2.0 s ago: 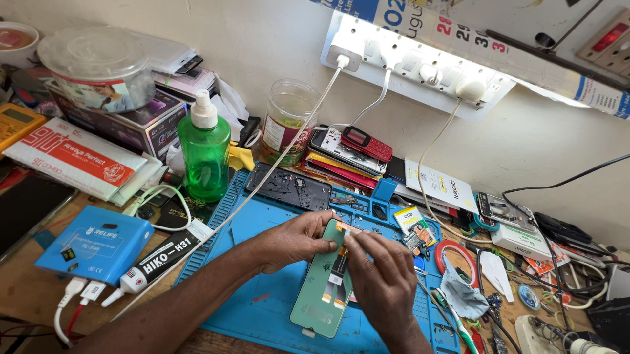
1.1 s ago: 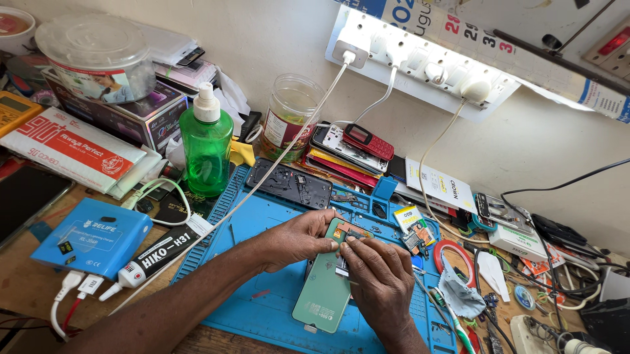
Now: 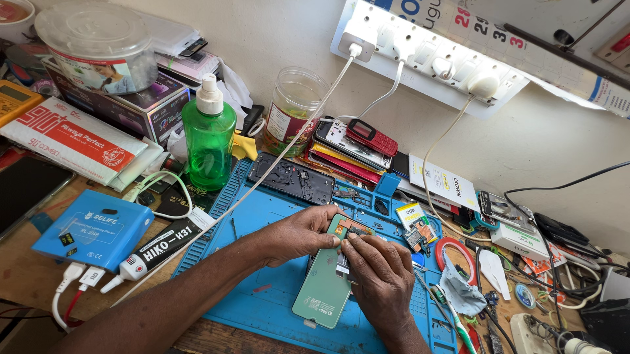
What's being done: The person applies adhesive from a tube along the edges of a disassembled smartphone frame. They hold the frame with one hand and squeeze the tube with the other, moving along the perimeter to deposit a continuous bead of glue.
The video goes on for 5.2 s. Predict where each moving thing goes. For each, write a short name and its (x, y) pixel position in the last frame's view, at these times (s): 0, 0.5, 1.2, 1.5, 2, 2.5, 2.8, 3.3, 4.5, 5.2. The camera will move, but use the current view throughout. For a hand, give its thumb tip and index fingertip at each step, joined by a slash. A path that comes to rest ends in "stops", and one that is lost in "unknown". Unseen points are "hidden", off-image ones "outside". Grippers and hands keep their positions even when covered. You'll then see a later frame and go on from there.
green-backed phone display panel: (331, 272) (329, 270) (330, 246) (334, 252) (333, 261) (332, 265) (332, 266) (333, 263) (365, 234) (337, 186)
left hand: (342, 242)/(353, 230) (341, 239)/(350, 228) (334, 219)/(344, 207) (336, 227)/(347, 213) (341, 234)/(354, 223) (342, 235)/(348, 222) (342, 235)/(350, 221) (340, 235)/(347, 219) (321, 271)/(346, 249) (325, 185)/(333, 171)
right hand: (343, 262)/(343, 243) (343, 262)/(339, 243) (316, 299)/(321, 281) (385, 224)/(385, 212) (366, 205)/(359, 222) (358, 218)/(360, 225) (356, 220)/(356, 223) (350, 231)/(351, 224) (397, 202)/(392, 195) (322, 291)/(349, 234)

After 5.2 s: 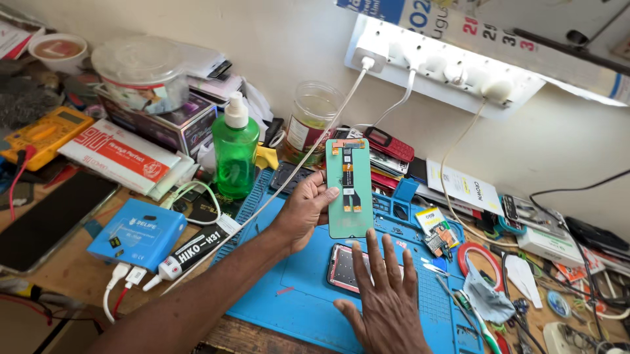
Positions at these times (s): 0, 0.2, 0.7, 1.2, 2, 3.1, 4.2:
green-backed phone display panel: (349, 189) (355, 188) (367, 217) (394, 244) (413, 219) (503, 203) (471, 182)
red-edged smartphone frame: (352, 272) (352, 272) (352, 272) (352, 272) (352, 272) (352, 272) (390, 260)
left hand: (338, 188)/(346, 175) (343, 197)/(346, 177) (346, 190)/(350, 177) (356, 215)/(360, 214) (368, 237)/(370, 220) (359, 205)/(364, 203) (334, 291)/(349, 225)
right hand: (336, 289)/(362, 234) (317, 290)/(347, 236) (379, 253)/(376, 235) (434, 255)/(436, 236) (376, 253)/(380, 248) (500, 208)/(513, 200) (444, 284)/(443, 270)

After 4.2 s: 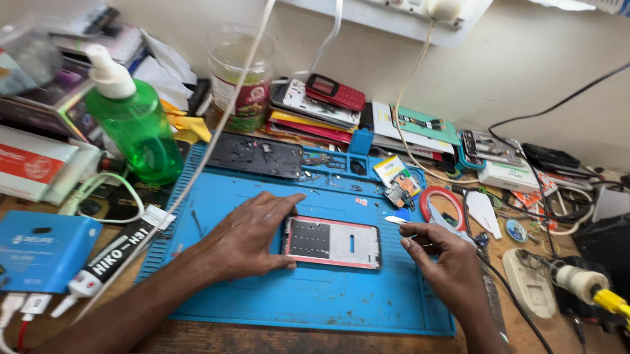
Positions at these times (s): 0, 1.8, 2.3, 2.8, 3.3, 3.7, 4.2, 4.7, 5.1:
red-edged smartphone frame: (332, 244) (316, 269) stops
black and white glue tube: (116, 257) (76, 215) (293, 345) outside outside outside outside (277, 339) (277, 317)
left hand: (289, 270)/(300, 195) (80, 230)/(59, 216) outside/(260, 342) (291, 353)/(277, 353) outside (279, 345)/(280, 334) (245, 338)/(263, 335) (268, 337)/(269, 321) (259, 318)/(277, 305)
right hand: (407, 243)/(406, 228) (410, 280)/(410, 270) (326, 325)/(314, 304) (308, 335)/(298, 314) (303, 342)/(294, 321) (297, 331)/(292, 312) (293, 332)/(286, 322) (300, 318)/(311, 296) (292, 319)/(289, 301)

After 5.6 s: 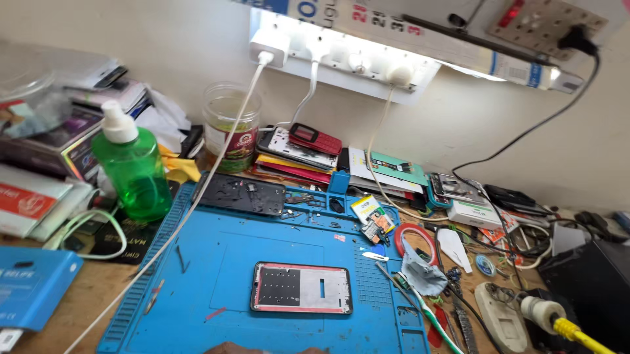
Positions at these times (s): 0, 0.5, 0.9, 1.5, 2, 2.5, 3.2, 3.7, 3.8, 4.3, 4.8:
red-edged smartphone frame: (301, 289) (301, 289) (301, 289) (301, 289) (326, 296) (323, 292) stops
black and white glue tube: outside outside outside (398, 286) (378, 269) (344, 261) stops
left hand: outside/(286, 345) outside outside/(279, 345) (281, 314)/(284, 229) (270, 312)/(294, 223) (271, 303)/(288, 216) stops
right hand: (345, 352)/(342, 334) outside/(368, 345) outside/(367, 344) (416, 297)/(408, 284) (396, 274)/(389, 268) (353, 260)/(350, 253) stops

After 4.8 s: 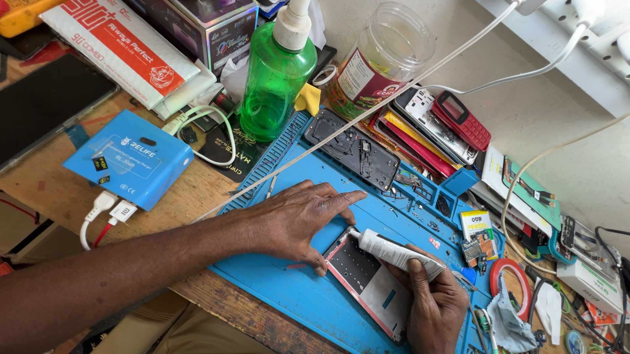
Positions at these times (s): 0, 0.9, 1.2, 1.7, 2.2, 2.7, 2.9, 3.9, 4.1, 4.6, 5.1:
black and white glue tube: (399, 255) (397, 256) (398, 256) (396, 256) (396, 257) (395, 258) (392, 260) (388, 266) stops
right hand: (416, 261)/(406, 253) (415, 263)/(406, 252) (414, 262)/(407, 252) (410, 267)/(411, 254) (409, 269)/(413, 255) (409, 269)/(414, 255) (404, 273)/(411, 257) (397, 285)/(409, 267) stops

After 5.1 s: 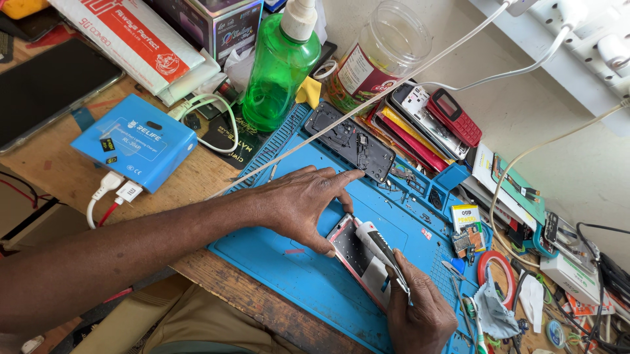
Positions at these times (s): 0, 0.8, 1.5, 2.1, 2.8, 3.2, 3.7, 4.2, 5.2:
red-edged smartphone frame: (366, 265) (367, 266) (368, 267) (370, 268) (375, 268) (376, 269) (376, 268) (378, 268) (390, 242)
black and white glue tube: (382, 254) (383, 257) (384, 258) (388, 261) (393, 267) (396, 270) (399, 273) (409, 275) (432, 279)
left hand: (325, 256)/(360, 173) (326, 257)/(359, 175) (328, 256)/(360, 176) (328, 258)/(360, 178) (330, 256)/(366, 175) (330, 254)/(366, 175) (327, 253)/(363, 174) (332, 253)/(363, 176) (393, 201)/(409, 172)
right hand: (391, 273)/(400, 253) (397, 282)/(403, 257) (401, 289)/(405, 260) (404, 289)/(410, 264) (409, 296)/(413, 269) (414, 300)/(417, 272) (415, 303)/(419, 274) (422, 298)/(429, 277) (436, 291)/(434, 271)

